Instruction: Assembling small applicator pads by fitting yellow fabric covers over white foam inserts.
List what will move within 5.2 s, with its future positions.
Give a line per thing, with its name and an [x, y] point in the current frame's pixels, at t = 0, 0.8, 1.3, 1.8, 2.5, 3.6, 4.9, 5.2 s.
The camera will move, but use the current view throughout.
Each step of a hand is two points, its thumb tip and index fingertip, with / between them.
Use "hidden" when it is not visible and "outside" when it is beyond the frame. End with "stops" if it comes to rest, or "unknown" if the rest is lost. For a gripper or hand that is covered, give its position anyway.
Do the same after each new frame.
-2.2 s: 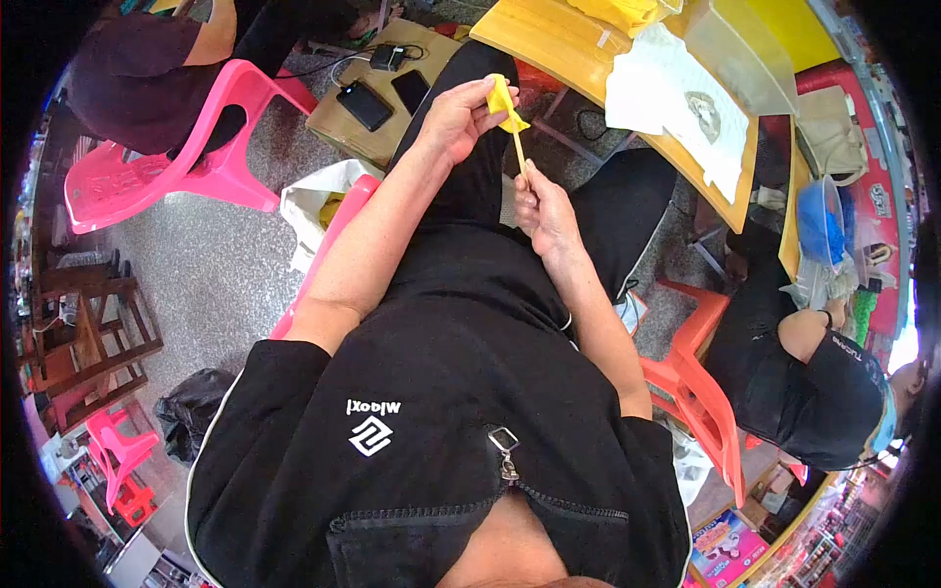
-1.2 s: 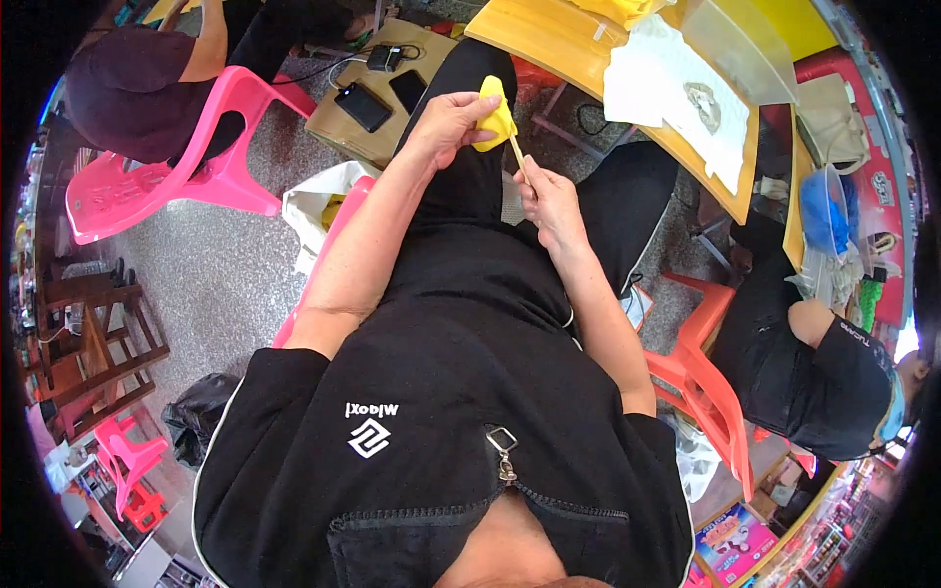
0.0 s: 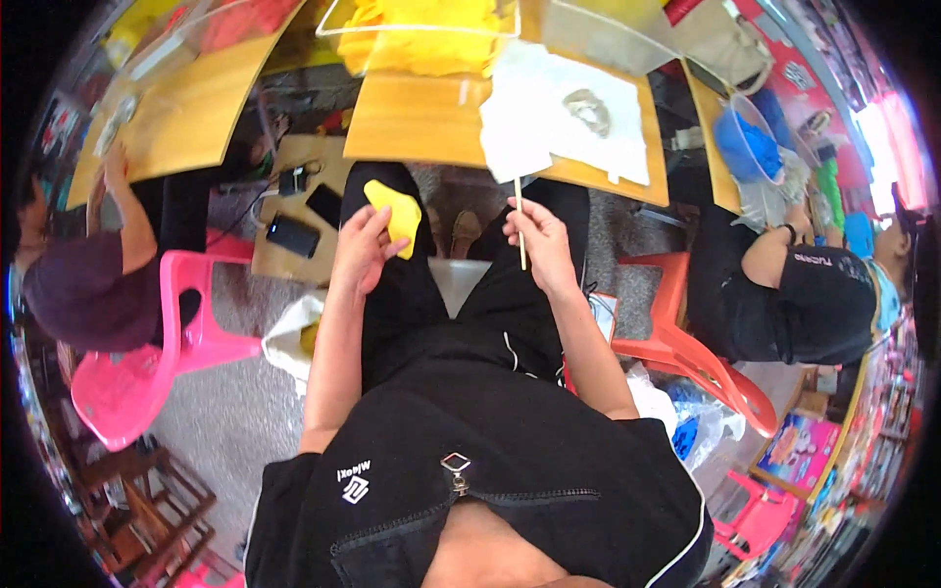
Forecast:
yellow fabric cover: [397, 215] [426, 236] [426, 239] [422, 197] [426, 215] [446, 230] [419, 193] [425, 199]
thin wooden stick: [519, 222] [520, 107] stops
grayish-white insert: [587, 110] [584, 109] [592, 103] [491, 139] [469, 194] [468, 226] stops
left hand: [386, 207]/[393, 208] [415, 229]/[426, 229] [416, 229]/[426, 232] [449, 189]/[443, 176] [449, 205]/[453, 195] [467, 221]/[466, 223] [406, 184]/[419, 181] [412, 186]/[426, 187]
right hand: [515, 214]/[509, 202] [585, 100]/[598, 100] [588, 85]/[590, 81] [498, 127]/[494, 118] [485, 176]/[489, 158] [480, 203]/[460, 209] [461, 198]/[456, 193] [455, 211]/[453, 206]

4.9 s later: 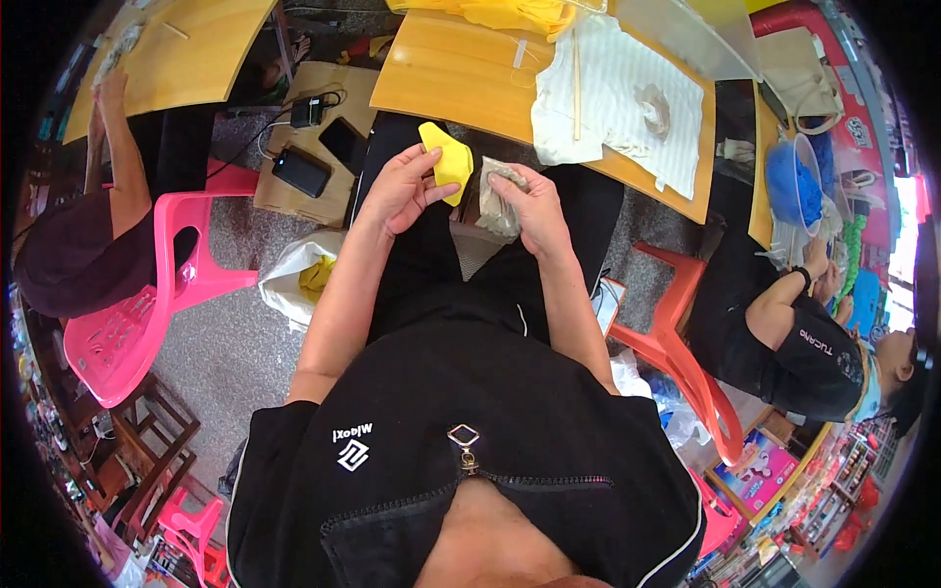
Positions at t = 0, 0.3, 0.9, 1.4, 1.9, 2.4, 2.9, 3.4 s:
yellow fabric cover: [448, 160] [454, 168] [457, 169] [456, 177] [448, 178] [460, 178] [469, 187] [467, 186]
grayish-white insert: [500, 198] [498, 200] [493, 195] [489, 196] [473, 210] [483, 204] [488, 216] [484, 218]
left hand: [435, 149]/[450, 146] [442, 153]/[457, 154] [466, 168]/[470, 169] [475, 186]/[473, 185] [470, 190]/[466, 192] [473, 184]/[474, 182] [466, 177]/[470, 184] [474, 197]/[471, 192]
right hand: [496, 176]/[491, 169] [486, 187]/[484, 179] [483, 188]/[485, 179] [479, 189]/[490, 186] [472, 196]/[467, 186] [471, 196]/[481, 189] [482, 201]/[484, 196] [471, 205]/[478, 203]

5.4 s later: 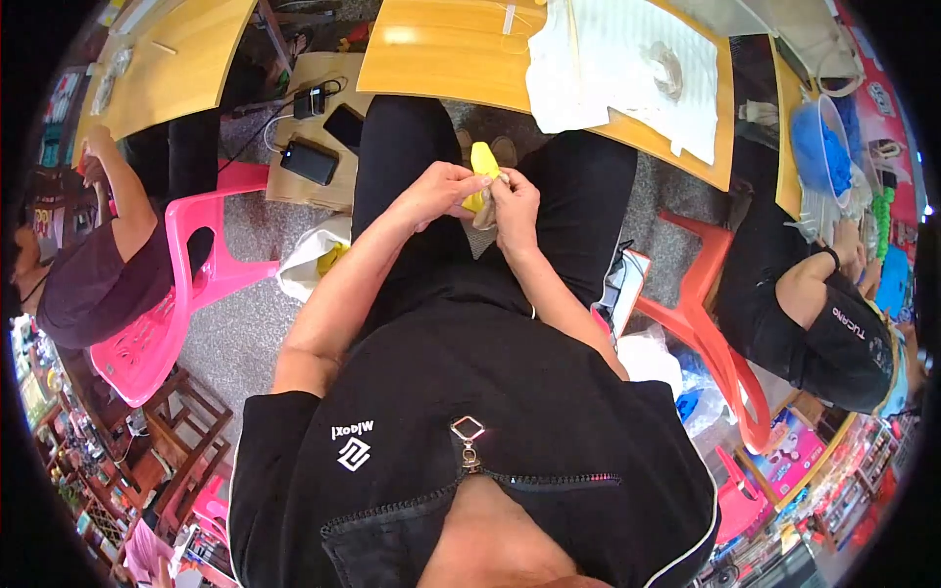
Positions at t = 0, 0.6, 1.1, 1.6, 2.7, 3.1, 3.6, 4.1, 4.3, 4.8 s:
yellow fabric cover: [482, 172] [465, 181] [454, 161] [496, 149] [454, 124] [462, 97] [477, 113] [467, 113] stops
grayish-white insert: [490, 203] [489, 194] [475, 160] [517, 124] [492, 133] [495, 120] [493, 125] [485, 131] stops
left hand: [488, 179]/[486, 195] [476, 175]/[472, 190] [453, 146]/[471, 155] [450, 119]/[466, 118] [462, 140]/[444, 131] [462, 122]/[461, 116] [471, 114]/[473, 117] [466, 117]/[466, 117] stops
right hand: [491, 177]/[485, 170] [479, 184]/[486, 166] [501, 163]/[498, 136] [508, 137]/[505, 125] [480, 135]/[490, 124] [478, 120]/[490, 111] [481, 126]/[486, 114] [490, 131]/[488, 116] [490, 129]/[487, 114] [488, 139]/[482, 122]

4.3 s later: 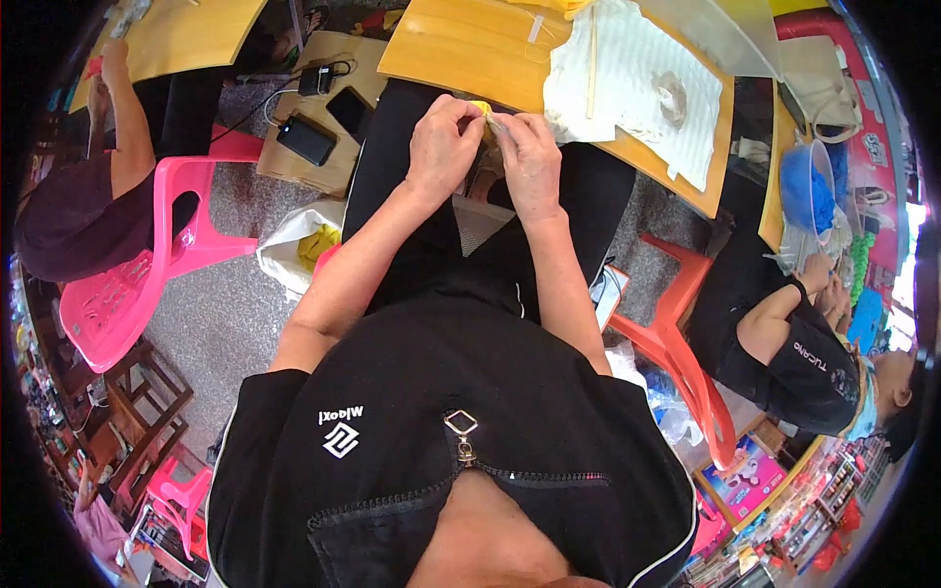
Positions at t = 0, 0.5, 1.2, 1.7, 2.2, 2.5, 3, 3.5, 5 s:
yellow fabric cover: [481, 112] [481, 112] [495, 130] [479, 135] [465, 141] [471, 149] [477, 150] [464, 150] [463, 136]
grayish-white insert: [496, 131] [495, 135] [511, 151] [495, 154] [490, 147] [498, 151] [501, 151] [486, 153] [484, 127]
left hand: [481, 118]/[476, 114] [475, 113]/[475, 111] [499, 139]/[500, 126] [486, 137]/[486, 132] [475, 148]/[476, 140] [480, 161]/[480, 153] [488, 160]/[488, 153] [481, 160]/[485, 160] [466, 125]/[476, 127]
right hand: [502, 130]/[502, 115] [498, 139]/[495, 122] [510, 127]/[511, 122] [500, 142]/[499, 135] [492, 147]/[502, 129] [486, 154]/[489, 142] [496, 158]/[499, 146] [488, 159]/[476, 145] [481, 146]/[480, 126]

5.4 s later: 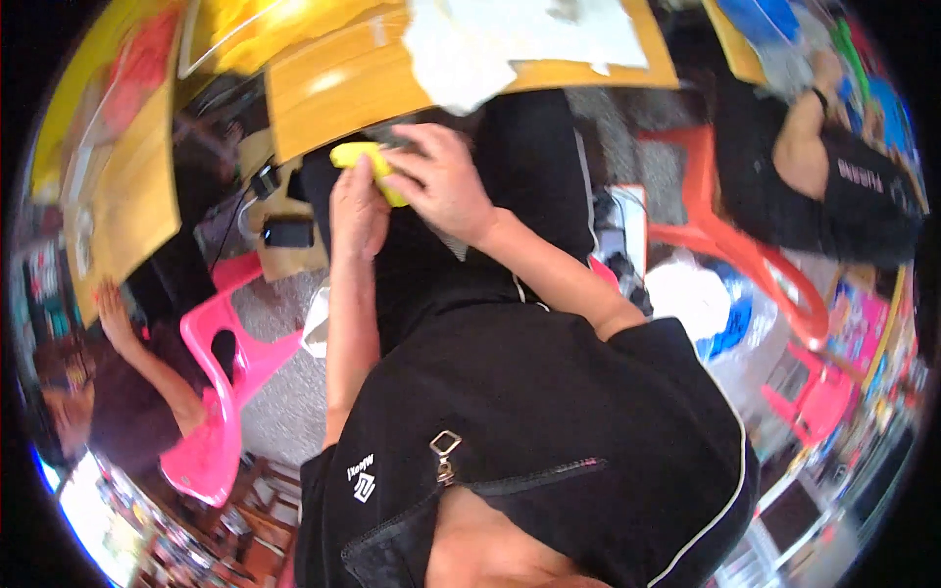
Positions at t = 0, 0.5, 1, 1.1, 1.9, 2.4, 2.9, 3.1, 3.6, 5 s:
yellow fabric cover: [372, 166] [386, 176] [388, 177] [392, 179] [392, 171] [391, 178] [403, 185] [395, 185] [394, 190] [411, 183]
grayish-white insert: [393, 144] [399, 156] [404, 167] [406, 169] hidden hidden [412, 178] [406, 177] [404, 189] hidden
left hand: [360, 157]/[380, 150] [374, 166]/[394, 164] [375, 160]/[399, 156] [383, 163]/[404, 161] [378, 166]/[411, 160] [382, 174]/[405, 166] [372, 172]/[399, 165] [367, 171]/[397, 164] [375, 175]/[394, 165] [402, 175]/[395, 156]
right hand: [394, 179]/[391, 156] [394, 190]/[392, 166] [418, 175]/[415, 167] [417, 175]/[414, 168] [415, 197]/[416, 186] [408, 193]/[418, 188] [420, 153]/[421, 146] [408, 182]/[410, 170] [409, 187]/[409, 180] [429, 176]/[423, 163]

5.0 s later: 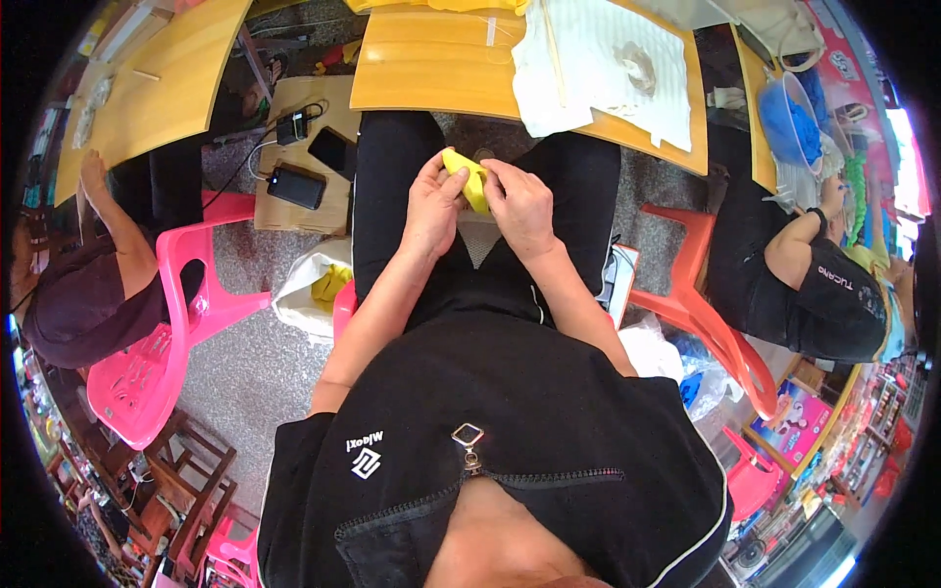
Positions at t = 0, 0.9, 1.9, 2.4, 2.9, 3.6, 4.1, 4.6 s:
yellow fabric cover: [469, 178] [474, 137] [446, 73] [419, 128] [453, 65] [397, 120] [314, 273] hidden
left hand: [464, 167]/[458, 148] [424, 155]/[433, 147] [426, 166]/[419, 150] [416, 134]/[423, 117] [415, 161]/[435, 158] [402, 159]/[375, 131] [321, 277]/[324, 272] [333, 278]/[333, 278]
right hand: [490, 177]/[491, 164] [497, 125]/[496, 124] [451, 64]/[458, 65] [434, 124]/[429, 106] [466, 51]/[467, 53] [422, 120]/[426, 111] [479, 158]/[475, 151] [511, 198]/[508, 195]

